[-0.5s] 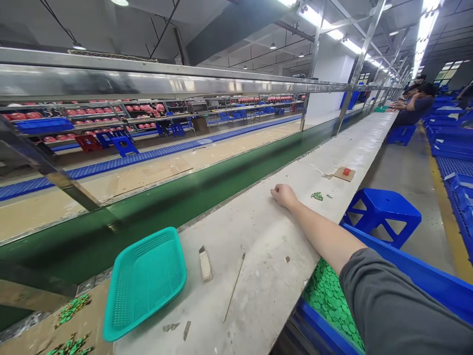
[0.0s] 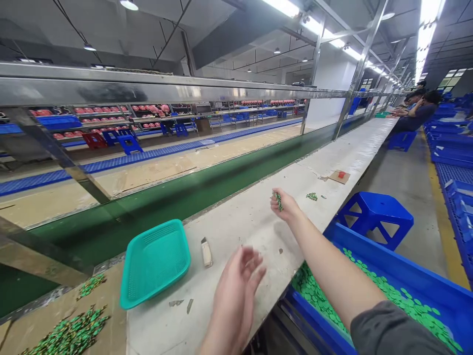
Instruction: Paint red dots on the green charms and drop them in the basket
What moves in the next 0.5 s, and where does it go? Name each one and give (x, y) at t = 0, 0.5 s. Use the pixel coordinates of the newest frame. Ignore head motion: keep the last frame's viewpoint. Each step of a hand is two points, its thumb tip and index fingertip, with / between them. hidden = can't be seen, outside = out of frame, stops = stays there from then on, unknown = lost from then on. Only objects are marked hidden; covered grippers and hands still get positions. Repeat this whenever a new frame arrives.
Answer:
handful of green charms: (279, 201) (252, 244)
right hand: (265, 188)/(265, 193) (248, 226)/(252, 229)

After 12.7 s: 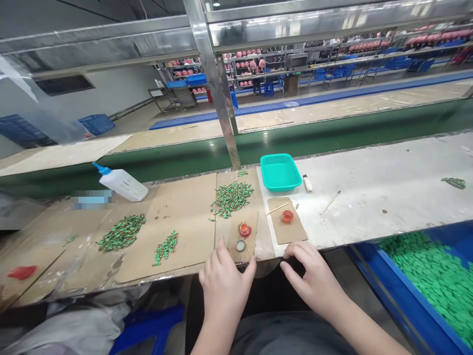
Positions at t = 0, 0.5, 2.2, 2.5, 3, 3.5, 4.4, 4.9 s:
cardboard piece with red paint cap: (287, 220) (287, 220) (287, 220) (287, 220) (285, 218) (282, 215) (277, 223) (280, 222)
short wooden stick: (278, 208) (278, 208) (278, 208) (278, 208) (277, 206) (278, 205) (265, 171) hidden
left hand: (245, 254)/(220, 238) (244, 260)/(223, 240) outside (267, 131)/(260, 134) (266, 213)/(263, 215) (267, 208)/(264, 210) (245, 175)/(244, 186) unknown

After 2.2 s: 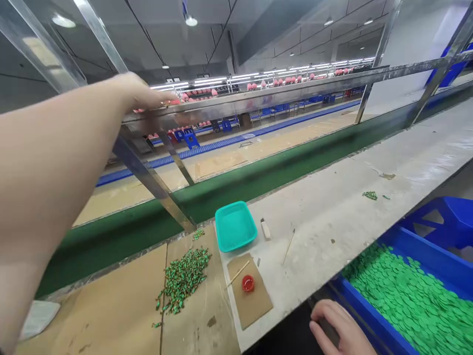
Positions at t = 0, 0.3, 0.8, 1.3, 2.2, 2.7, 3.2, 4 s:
cardboard piece with red paint cap: (249, 289) (249, 289) (249, 294) (244, 294) (242, 305) (241, 310) stops
short wooden stick: (238, 273) (238, 273) (242, 274) (243, 271) (208, 260) hidden hidden hidden
left hand: (169, 69)/(145, 96) (191, 232)/(190, 226) (233, 285)/(230, 290) (234, 277)/(231, 280) (188, 266)/(191, 278) unknown

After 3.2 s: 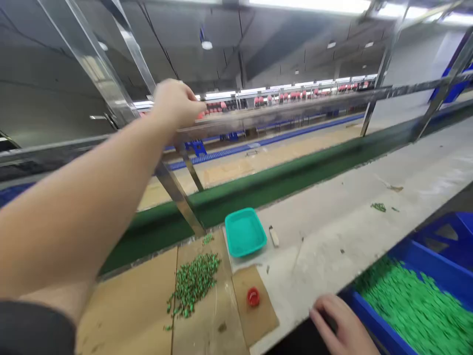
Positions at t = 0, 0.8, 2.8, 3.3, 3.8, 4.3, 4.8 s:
long thin wooden paint stick: (298, 253) (300, 262) hidden hidden hidden outside outside
left hand: (205, 101)/(197, 117) outside/(252, 346) unknown
right hand: (309, 312)/(312, 327) (309, 269)/(303, 268) (389, 308)/(393, 304) (402, 311)/(416, 320) (404, 317)/(409, 317) outside outside

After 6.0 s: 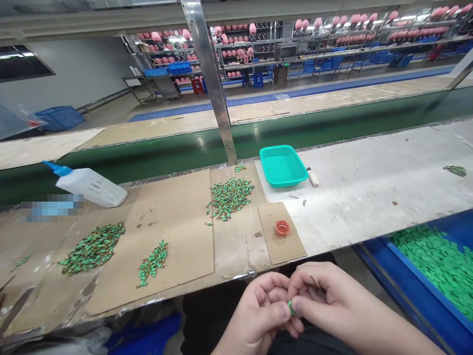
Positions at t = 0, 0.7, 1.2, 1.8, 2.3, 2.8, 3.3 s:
long thin wooden paint stick: (316, 283) (317, 282) (320, 269) (310, 203) (319, 208) (301, 208) (311, 201)
small green disc: (291, 308) (297, 316) (286, 305) (250, 239) (251, 239) (251, 240) (255, 237)
left hand: (287, 309)/(291, 292) (296, 318)/(300, 319) (281, 307)/(287, 310) (252, 235)/(254, 247) (250, 235)/(257, 245) (249, 236)/(258, 245) (256, 233)/(261, 244)
right hand: (289, 308)/(290, 319) (290, 313)/(297, 320) (293, 278)/(291, 284) (298, 198)/(300, 211) (296, 212)/(300, 221) (279, 212)/(287, 224) (291, 204)/(298, 215)

